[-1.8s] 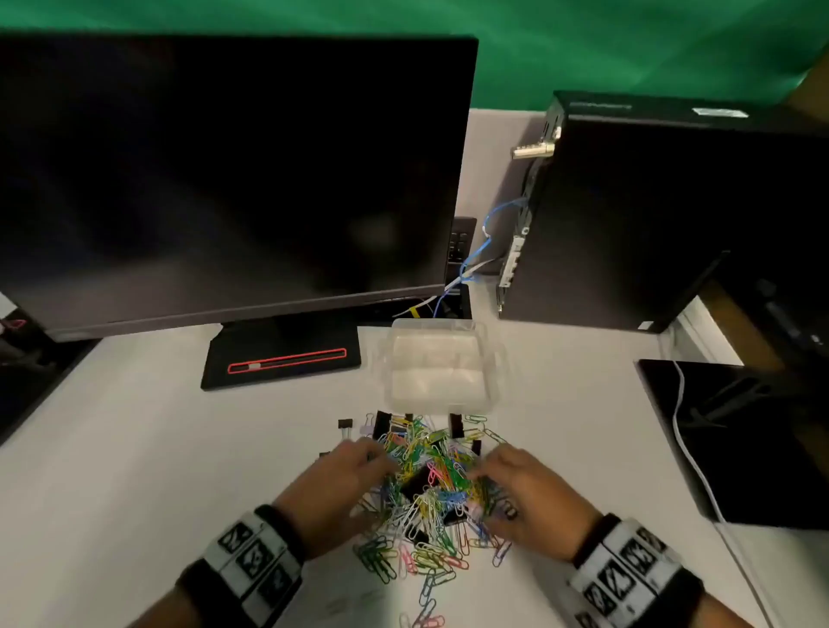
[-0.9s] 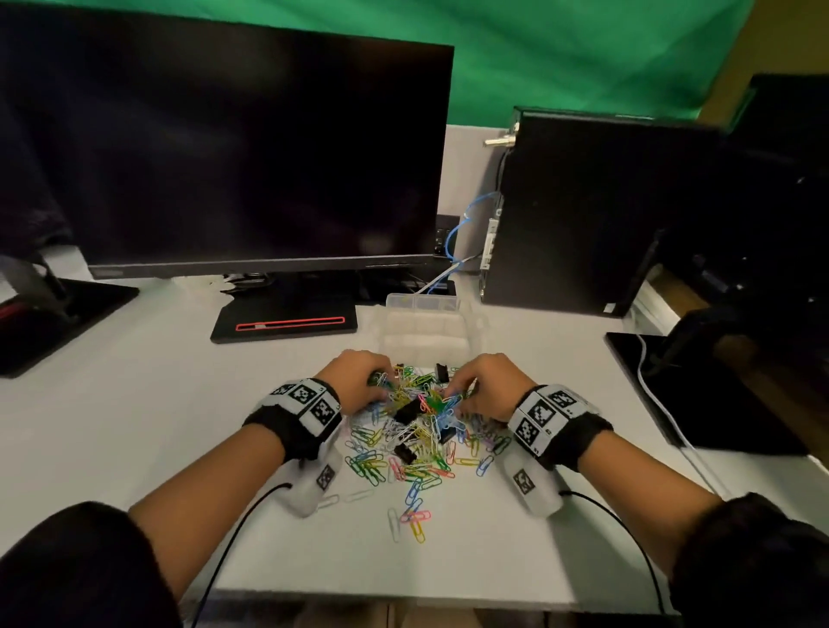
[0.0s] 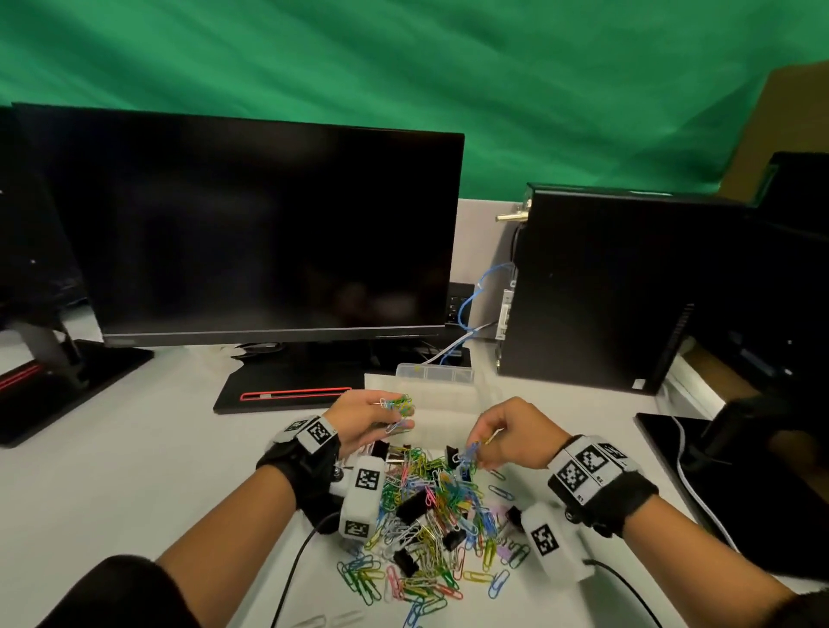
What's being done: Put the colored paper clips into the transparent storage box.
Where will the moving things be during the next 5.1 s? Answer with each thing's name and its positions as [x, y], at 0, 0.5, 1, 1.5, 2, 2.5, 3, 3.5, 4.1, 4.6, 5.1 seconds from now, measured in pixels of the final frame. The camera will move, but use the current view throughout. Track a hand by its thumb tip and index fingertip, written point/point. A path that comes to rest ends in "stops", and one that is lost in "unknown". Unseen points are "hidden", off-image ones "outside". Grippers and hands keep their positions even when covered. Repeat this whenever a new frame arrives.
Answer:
large black binder clip: [413, 506] [413, 506] [413, 506] [418, 502] [415, 505] [415, 504] [379, 452] [298, 457] stops
bunch of colored paper clips: [399, 408] [430, 410] [445, 420] hidden hidden hidden hidden hidden hidden hidden hidden
bunch of colored paper clips: [471, 452] [468, 397] [463, 421] hidden hidden hidden hidden hidden hidden hidden hidden
bunch of colored paper clips: hidden hidden hidden [460, 496] [460, 475] [472, 420] [454, 423] hidden hidden hidden hidden
bunch of colored paper clips: hidden hidden hidden hidden hidden hidden hidden hidden [375, 501] [393, 485] [410, 420]
left hand: [397, 419]/[407, 405] [424, 377]/[436, 386] [410, 387]/[424, 384] [426, 516]/[418, 493] [419, 515]/[411, 498] [414, 515]/[415, 496] [380, 468]/[385, 464] [305, 457]/[311, 445] [362, 531]/[407, 476] [394, 488]/[403, 489] [410, 412]/[415, 407]
right hand: [476, 458]/[471, 454] [473, 401]/[469, 395] [482, 409]/[454, 408] [451, 528]/[451, 473] [456, 484]/[465, 486] [480, 419]/[466, 415] [487, 407]/[464, 391] [500, 531]/[482, 497] [485, 547]/[461, 493] [483, 506]/[471, 500] [473, 527]/[462, 505]

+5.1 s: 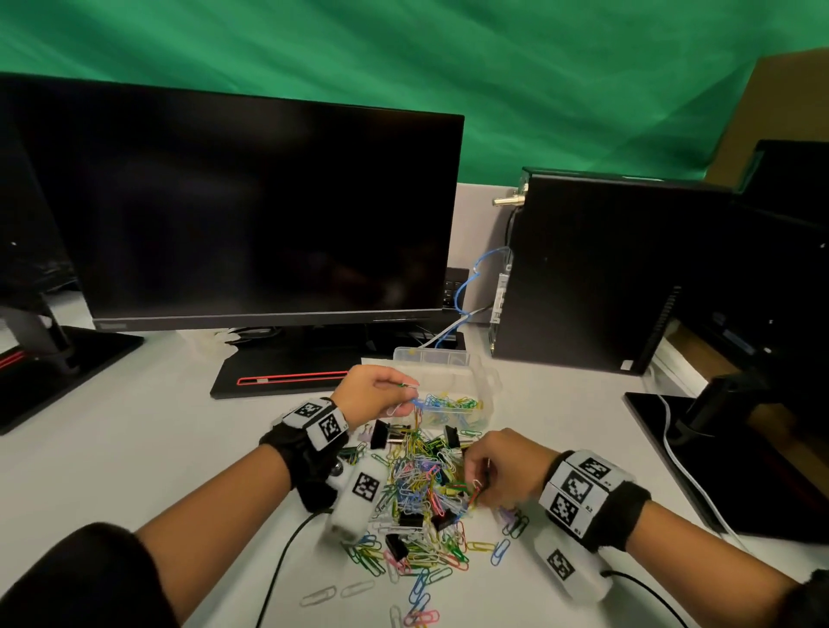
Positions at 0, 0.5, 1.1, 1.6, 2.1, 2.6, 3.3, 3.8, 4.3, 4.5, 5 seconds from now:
bunch of colored paper clips: [413, 403] [420, 386] hidden hidden hidden hidden hidden hidden hidden hidden hidden
bunch of colored paper clips: [471, 487] [473, 396] hidden hidden hidden hidden hidden hidden hidden hidden hidden
bunch of colored paper clips: hidden hidden hidden [422, 469] [409, 463] [415, 405] [439, 401] hidden hidden hidden hidden
bunch of colored paper clips: hidden hidden hidden [454, 457] [458, 466] [471, 411] [459, 401] hidden hidden hidden hidden
left hand: [413, 394]/[418, 390] [417, 368]/[433, 371] [414, 415]/[428, 414] [432, 502]/[434, 463] [409, 466]/[412, 463] [410, 407]/[422, 402] [430, 408]/[437, 401] [424, 528]/[415, 502] [419, 523]/[420, 495] [438, 521]/[417, 492] [413, 508]/[410, 485]
right hand: [476, 503]/[464, 483] [468, 407]/[467, 396] [482, 392]/[457, 386] [453, 470]/[446, 448] [463, 478]/[452, 472] [473, 416]/[460, 418] [476, 410]/[460, 399] [472, 523]/[464, 498] [487, 511]/[484, 502] [496, 497]/[494, 489] [530, 498]/[523, 494]

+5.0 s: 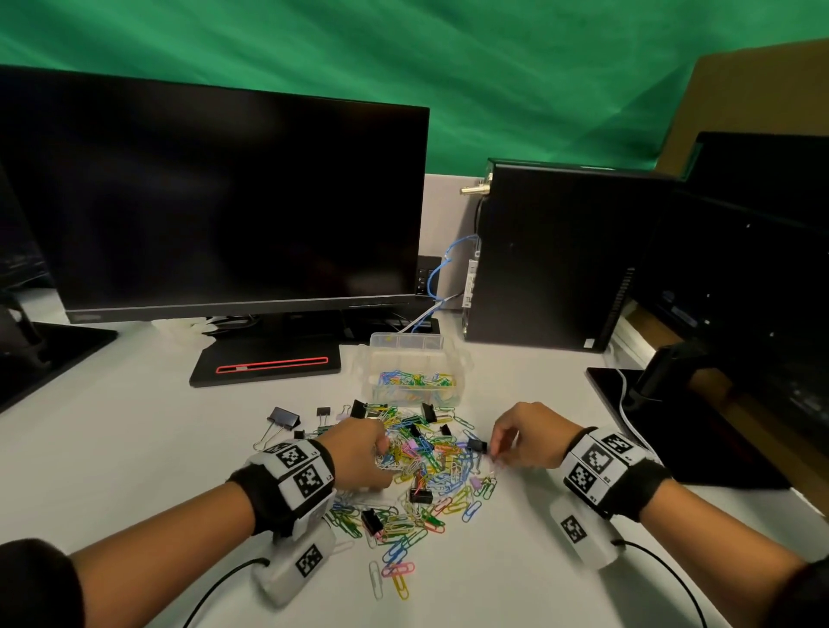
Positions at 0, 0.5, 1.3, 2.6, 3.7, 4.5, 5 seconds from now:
pile of colored paper clips: [414, 471] [414, 471] [414, 471] [414, 471] [414, 471] [414, 471] [386, 488]
black binder clip: [370, 521] [370, 521] [370, 521] [374, 517] [257, 450] hidden hidden
black binder clip: [421, 496] [421, 496] [421, 496] [428, 487] [519, 445] [517, 457] [517, 457]
black binder clip: [382, 480] [374, 473] [377, 455] [283, 449] stops
left hand: [389, 473]/[386, 453] [376, 447]/[376, 459] [381, 451]/[382, 453] [390, 543]/[378, 509] [267, 454]/[270, 459] [321, 549]/[339, 524] [373, 595]/[384, 489]
right hand: [496, 460]/[490, 456] [446, 462]/[443, 462] [450, 478]/[442, 471] [427, 501]/[416, 470] [518, 440]/[510, 438] [428, 533]/[414, 520] [402, 589]/[409, 528]

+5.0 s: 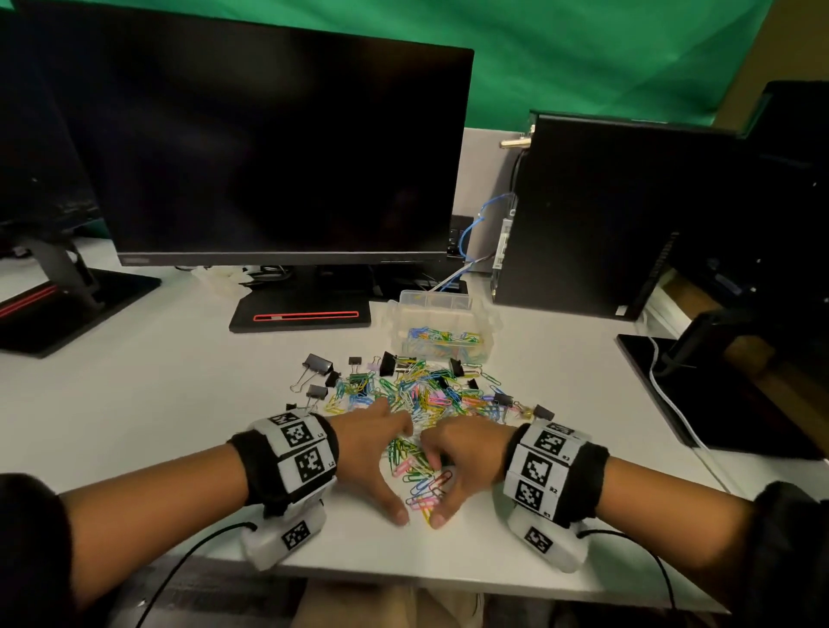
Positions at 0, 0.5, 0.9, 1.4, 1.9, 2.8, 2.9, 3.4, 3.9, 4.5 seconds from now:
bunch of colored paper clips: hidden hidden [412, 430] [414, 369] [424, 305] hidden hidden hidden hidden hidden
bunch of colored paper clips: hidden hidden [435, 430] [459, 373] [455, 320] hidden hidden hidden hidden hidden
bunch of colored paper clips: hidden hidden hidden hidden hidden [443, 394] [444, 403] [440, 295] hidden hidden
left hand: [403, 521]/[413, 433] [402, 482]/[402, 391] [417, 446]/[416, 418] [413, 369]/[414, 375] [420, 306]/[423, 304] [360, 325]/[374, 315] [363, 327]/[373, 320] [367, 343]/[362, 341] [415, 302]/[414, 305] [406, 327]/[419, 340]
right hand: [430, 519]/[437, 468] [439, 473]/[431, 402] [435, 446]/[431, 427] [463, 375]/[456, 375] [456, 317]/[450, 317] [447, 411]/[439, 389] [446, 427]/[434, 401] [445, 296]/[435, 300] [433, 300]/[428, 304] [434, 297]/[428, 306]

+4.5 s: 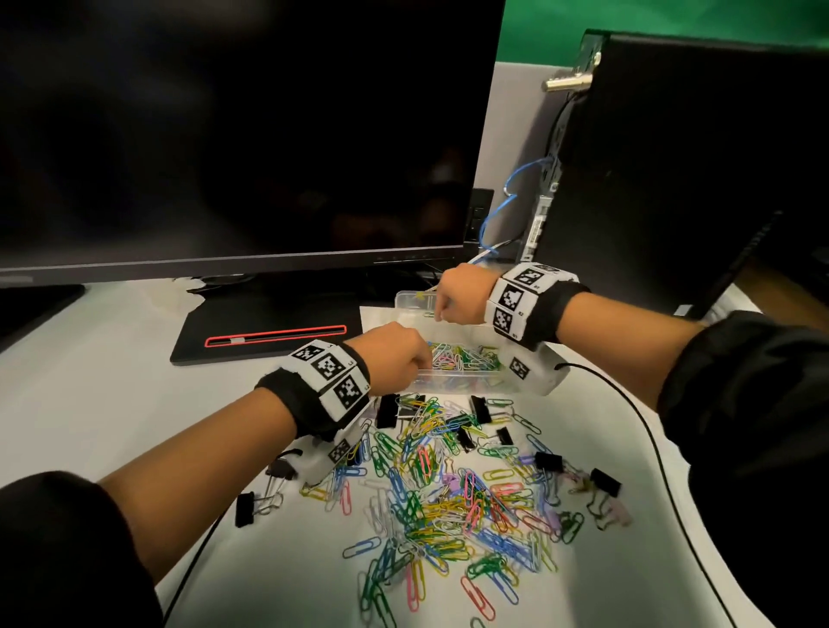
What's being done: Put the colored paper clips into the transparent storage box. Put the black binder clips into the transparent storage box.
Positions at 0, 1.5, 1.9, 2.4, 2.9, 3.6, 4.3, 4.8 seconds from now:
bunch of colored paper clips: hidden [440, 525] [417, 473] [411, 381] [432, 361] hidden hidden hidden
bunch of colored paper clips: hidden [477, 535] [502, 480] [492, 325] [484, 358] hidden hidden hidden
left hand: [410, 355]/[427, 369] [449, 559]/[444, 511] [420, 481]/[419, 474] [412, 383]/[418, 383] [414, 350]/[435, 343] [404, 447]/[422, 440] [423, 611]/[434, 500] outside/[447, 492]
right hand: [445, 306]/[437, 315] [477, 570]/[472, 524] [498, 505]/[487, 473] [485, 341]/[486, 320] [505, 360]/[475, 345] [504, 372]/[478, 371] [510, 580]/[486, 523] outside/[476, 517]

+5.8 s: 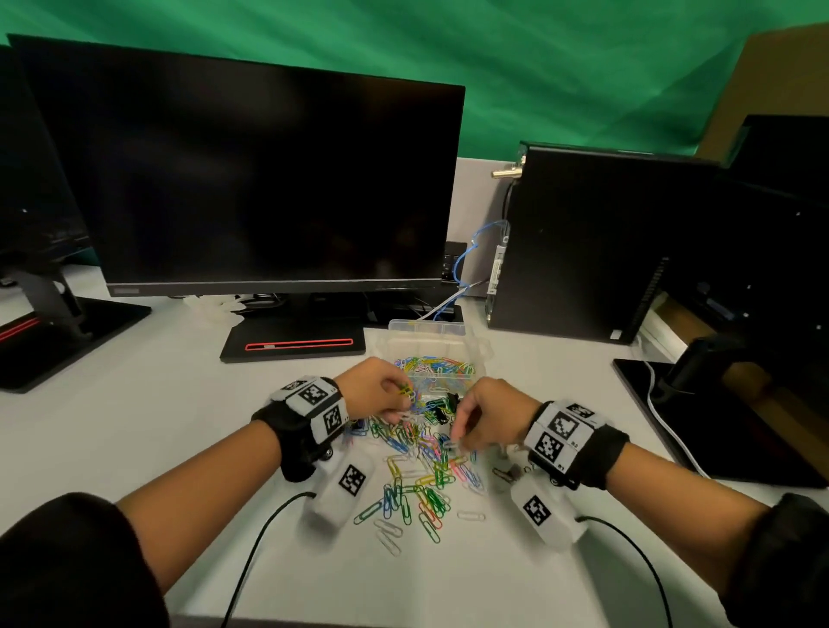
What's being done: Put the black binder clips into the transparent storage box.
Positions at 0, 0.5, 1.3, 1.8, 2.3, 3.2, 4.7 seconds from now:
bunch of colored paper clips: [405, 391] [407, 343] hidden hidden hidden hidden hidden
bunch of colored paper clips: [459, 436] [456, 347] hidden hidden hidden hidden hidden
bunch of colored paper clips: hidden hidden [418, 405] [414, 419] [453, 352] hidden hidden
bunch of colored paper clips: hidden hidden hidden hidden [406, 442] [398, 394] [417, 363]
left hand: [408, 402]/[413, 392] [404, 347]/[409, 347] [389, 423]/[399, 414] [398, 529]/[409, 439] [413, 479]/[424, 425] [398, 399]/[391, 405] [399, 356]/[428, 359]
right hand: [457, 447]/[450, 439] [453, 344]/[450, 344] [422, 437]/[407, 397] [420, 423]/[411, 416] [451, 356]/[450, 352] [449, 471]/[430, 416] [453, 360]/[433, 364]

